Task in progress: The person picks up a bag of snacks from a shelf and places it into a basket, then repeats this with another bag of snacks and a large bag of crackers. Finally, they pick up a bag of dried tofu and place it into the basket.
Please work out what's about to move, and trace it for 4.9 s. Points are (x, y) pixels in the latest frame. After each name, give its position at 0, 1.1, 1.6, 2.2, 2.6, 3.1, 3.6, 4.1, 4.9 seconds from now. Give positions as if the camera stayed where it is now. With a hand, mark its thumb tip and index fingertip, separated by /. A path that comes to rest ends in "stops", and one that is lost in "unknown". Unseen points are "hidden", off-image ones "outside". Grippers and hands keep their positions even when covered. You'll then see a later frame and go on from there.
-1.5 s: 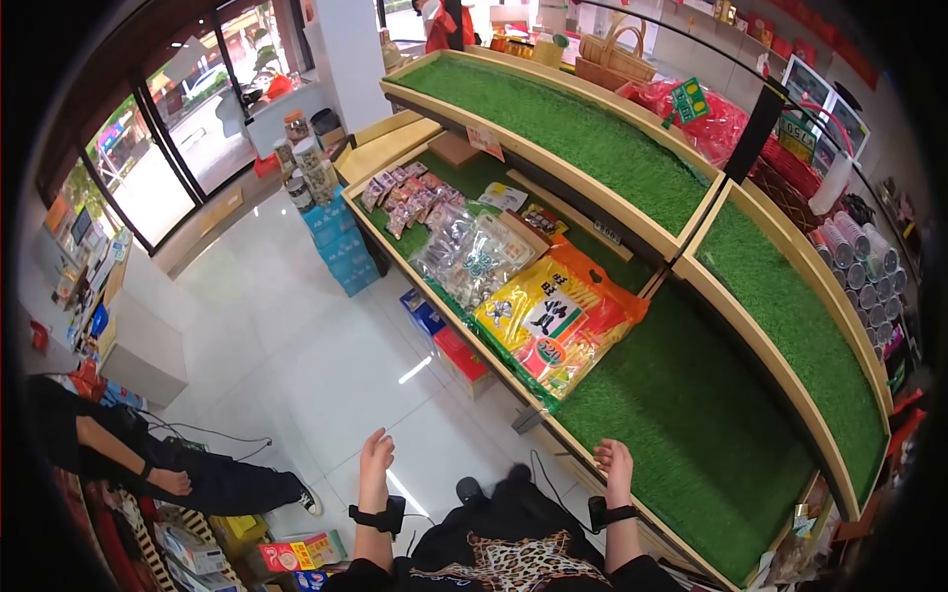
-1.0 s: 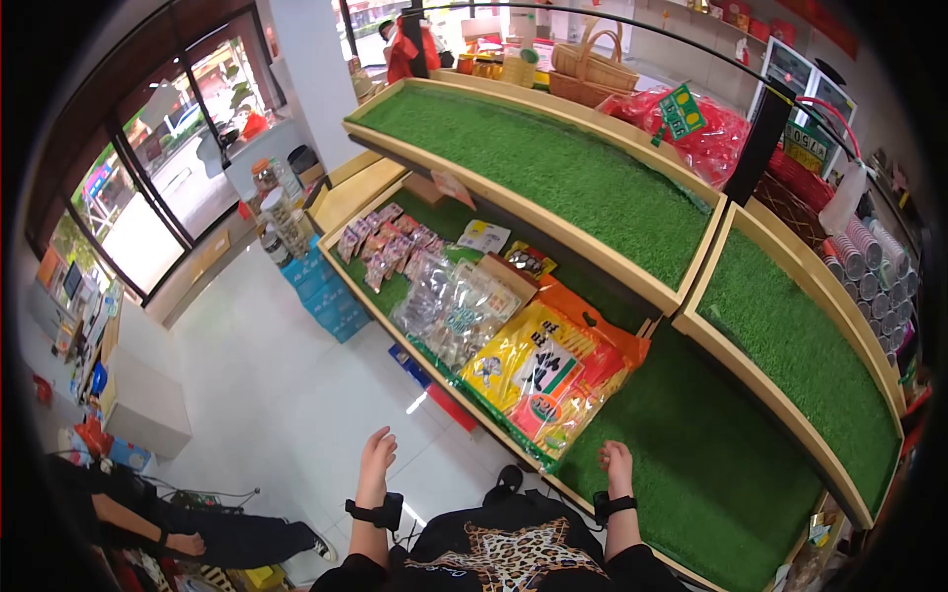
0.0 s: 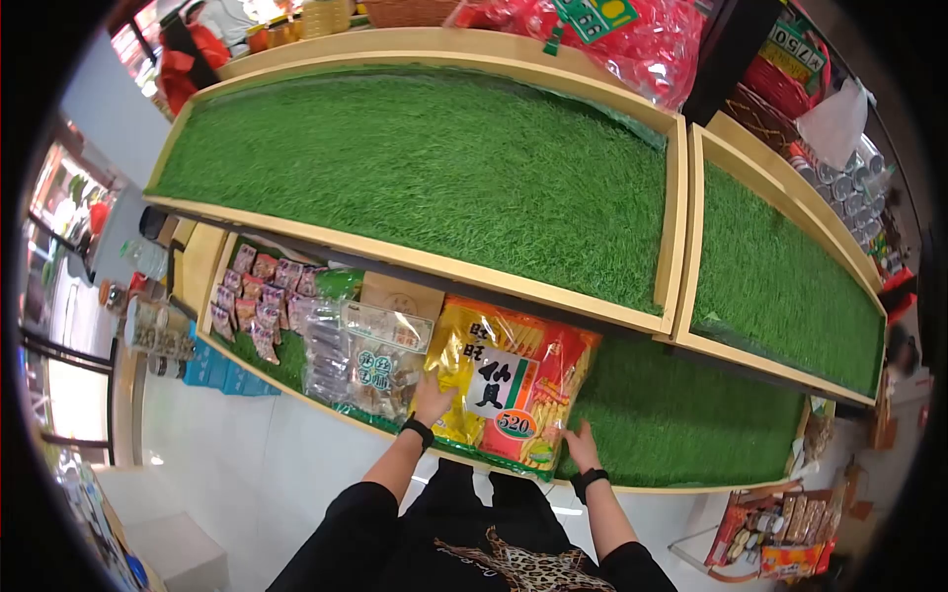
yellow and orange rice cracker bag: (505, 385) (543, 409) (574, 453) (641, 578) outside outside outside outside outside
left hand: (456, 389)/(438, 369) (479, 380)/(478, 384) (511, 434)/(517, 419) (609, 565)/(626, 544) outside/(656, 584) outside (741, 572)/(751, 563) (752, 558)/(760, 551) outside/(769, 586)
right hand: (562, 430)/(582, 417) (585, 449)/(591, 446) (593, 520)/(601, 512) outside outside outside outside outside outside

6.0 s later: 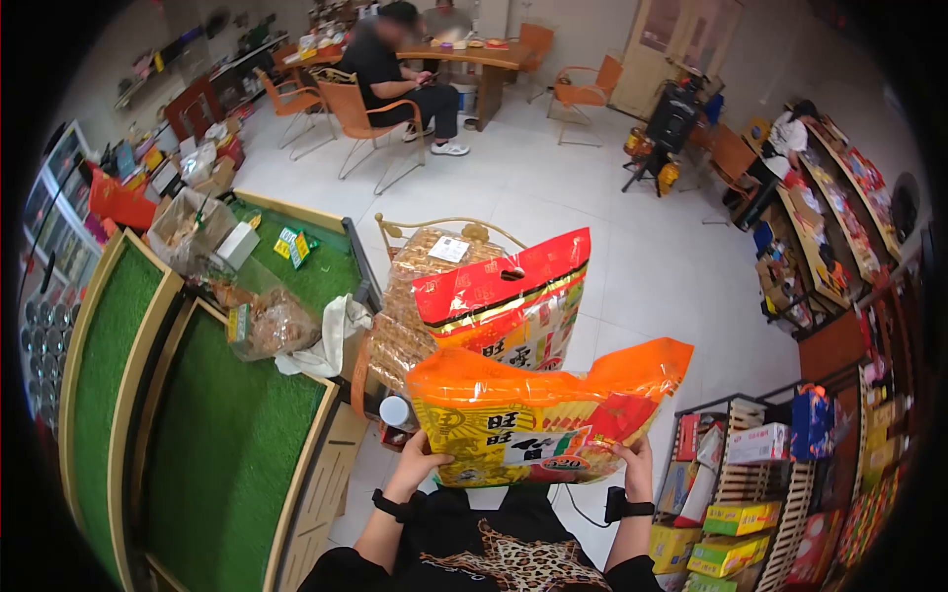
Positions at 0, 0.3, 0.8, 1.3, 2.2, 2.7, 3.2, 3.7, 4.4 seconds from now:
yellow and orange rice cracker bag: (538, 417) (538, 357) (525, 349) (523, 350) (580, 386) (400, 510) (290, 478) (264, 330) (276, 296)
red and orange rice cracker bag: (508, 308) (508, 308) (508, 308) (492, 286) (541, 318) (339, 423) (222, 369) (251, 227) (283, 210)
left hand: (452, 459)/(447, 432) (472, 416)/(455, 393) (466, 400)/(444, 385) (469, 400)/(450, 379) (503, 450)/(484, 420) (335, 556)/(317, 533) (254, 536)/(239, 502) (226, 368)/(233, 357) (226, 314)/(237, 318)
right hand: (617, 446)/(626, 425) (616, 361)/(618, 337) (585, 342)/(579, 324) (578, 339)/(570, 332) (622, 375)/(610, 359) (479, 501)/(475, 469) (365, 452)/(368, 423) (301, 269)/(311, 270) (316, 255)/(326, 258)

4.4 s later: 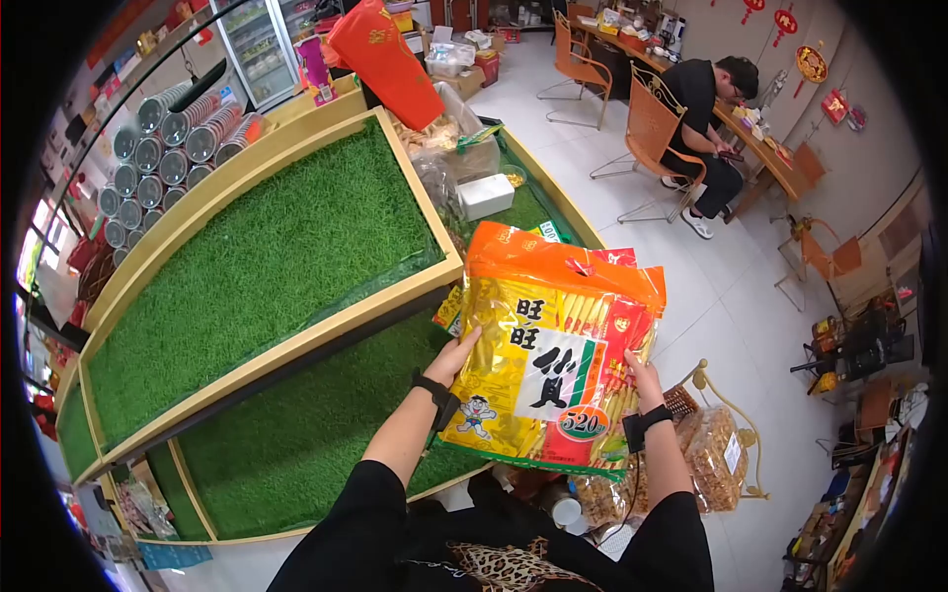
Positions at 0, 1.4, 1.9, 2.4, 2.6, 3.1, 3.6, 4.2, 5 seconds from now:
yellow and orange rice cracker bag: (554, 355) (536, 383) (537, 381) (540, 370) (539, 363) (520, 400) (416, 436) (393, 446) (395, 429)
red and orange rice cracker bag: (615, 258) (601, 271) (605, 271) (600, 266) (593, 258) (525, 326) (439, 404) (414, 418) (410, 402)
clear plastic bag of brown snacks: (520, 360) (520, 360) (520, 360) (520, 360) (520, 360) (520, 360) (520, 360) (520, 360) (534, 333)
left hand: (479, 331)/(480, 330) (470, 371)/(487, 372) (471, 370)/(486, 368) (466, 363)/(481, 365) (469, 365)/(481, 365) (438, 438)/(455, 428) (356, 430)/(338, 414) (442, 486)/(449, 466) (446, 472)/(448, 452)
right hand: (627, 351)/(626, 352) outside outside (569, 455)/(549, 438) (579, 450)/(560, 434) (568, 499)/(578, 478) (461, 523)/(478, 496) (528, 446)/(540, 413) (579, 341)/(588, 350)

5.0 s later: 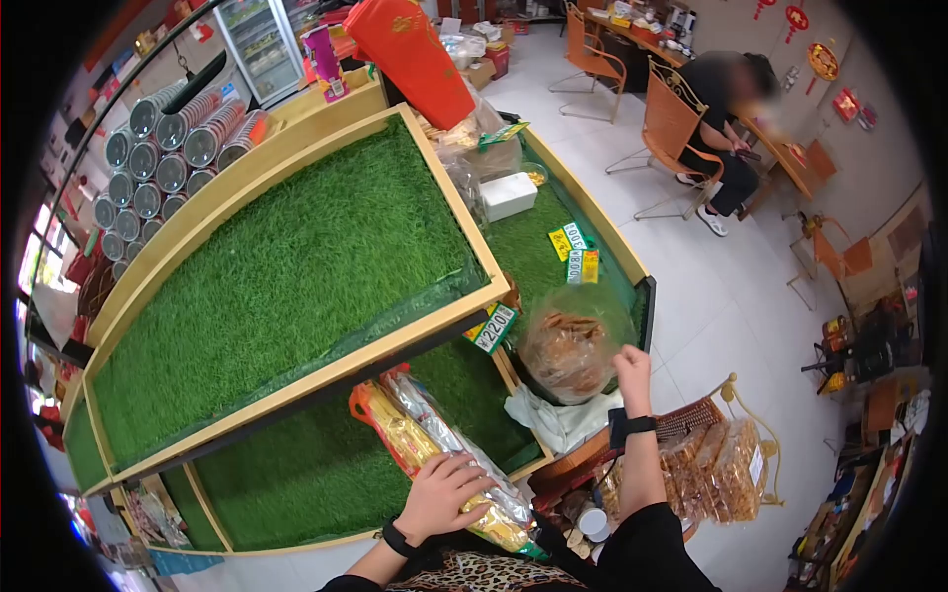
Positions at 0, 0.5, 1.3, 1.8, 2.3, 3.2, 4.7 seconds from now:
yellow and orange rice cracker bag: (432, 462) (438, 457) (442, 445) (449, 443) (456, 447) (568, 449) (603, 352)
red and orange rice cracker bag: (449, 434) (462, 422) (469, 414) (476, 401) (486, 392) hidden (661, 393)
clear plastic bag of brown snacks: (569, 349) (567, 240) (517, 251) stops
left hand: (488, 504)/(490, 483) (497, 473)/(499, 455) (502, 464)/(506, 446) (436, 474)/(422, 448) (393, 462)/(417, 456) (481, 429)/(505, 430) (428, 455)/(434, 448)
right hand: (617, 359)/(626, 368) (594, 221)/(607, 228) (541, 317)/(547, 301) (504, 486)/(522, 414) (498, 491)/(519, 420) (588, 581)/(642, 537) (676, 438)/(680, 424)

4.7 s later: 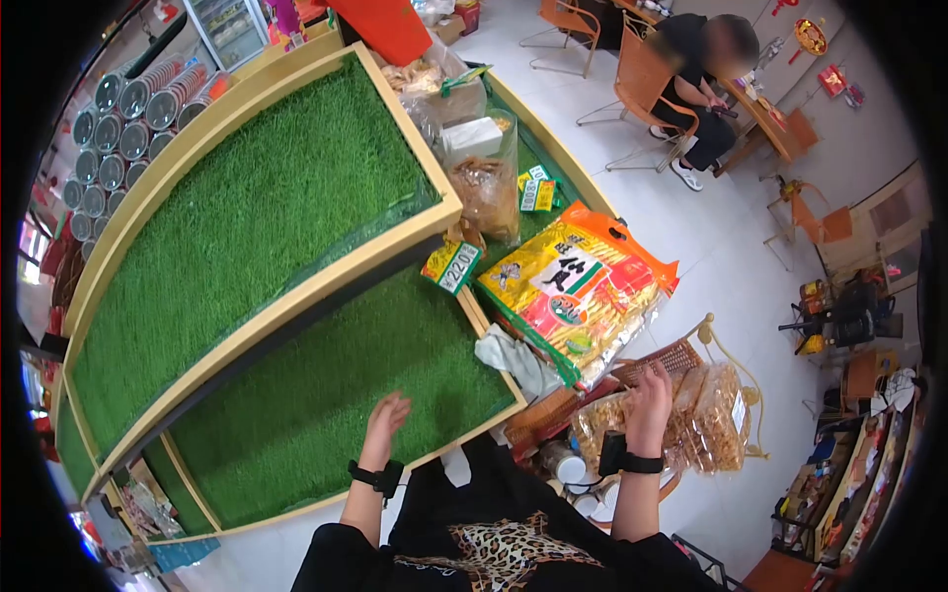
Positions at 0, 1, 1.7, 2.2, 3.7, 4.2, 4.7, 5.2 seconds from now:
left hand: (393, 401)/(400, 394) outside/(282, 587) outside outside outside (144, 577)/(141, 572) (130, 560)/(126, 554) (150, 525)/(156, 520)
right hand: (653, 376)/(656, 363) outside (172, 544)/(173, 555) (165, 542)/(168, 548) (129, 541)/(131, 543) (133, 529)/(135, 530) (138, 545)/(139, 543) (165, 523)/(174, 514)

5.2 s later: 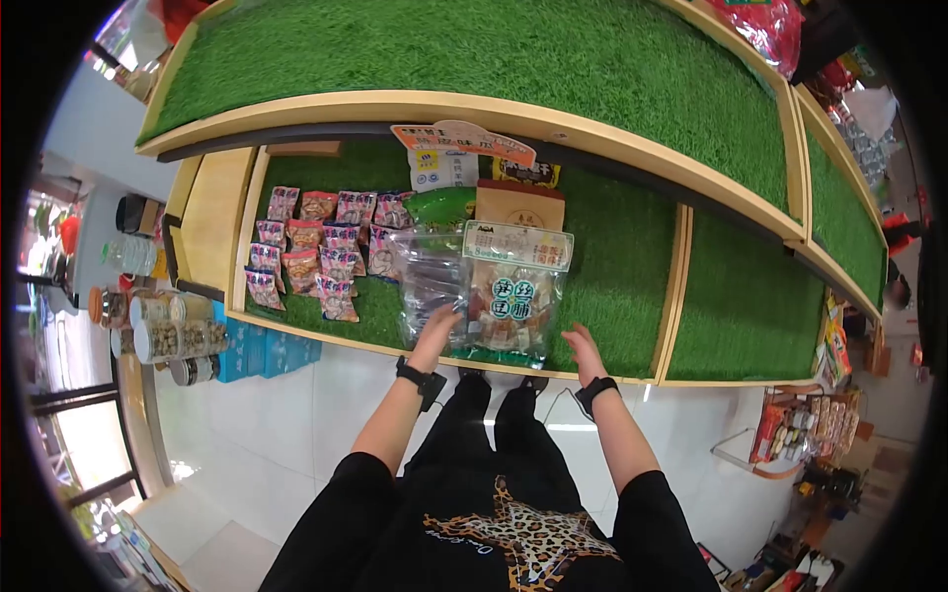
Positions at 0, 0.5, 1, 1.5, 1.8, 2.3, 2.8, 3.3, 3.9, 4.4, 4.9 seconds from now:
clear and green dried tofu bag: (512, 292) (523, 298) (518, 299) (543, 321) (626, 393) (694, 465) (685, 493) (471, 491) (272, 475) (197, 396) (185, 361)
left hand: (458, 315)/(455, 308) (480, 327)/(483, 318) (478, 325)/(480, 321) (496, 363)/(497, 341) (582, 432)/(591, 390) (655, 497)/(667, 458) (637, 534)/(655, 498) (430, 545)/(435, 499) (287, 523)/(287, 498) (212, 448)/(211, 425) (189, 427)/(187, 403)
right hand: (565, 333)/(573, 324) (529, 352)/(525, 337) (543, 333)/(551, 321) (567, 390)/(581, 358) (617, 456)/(634, 426) (674, 519)/(679, 496) (661, 534)/(668, 512) (508, 536)/(511, 507) (335, 511)/(334, 478) (247, 422)/(242, 398) (235, 384)/(231, 364)

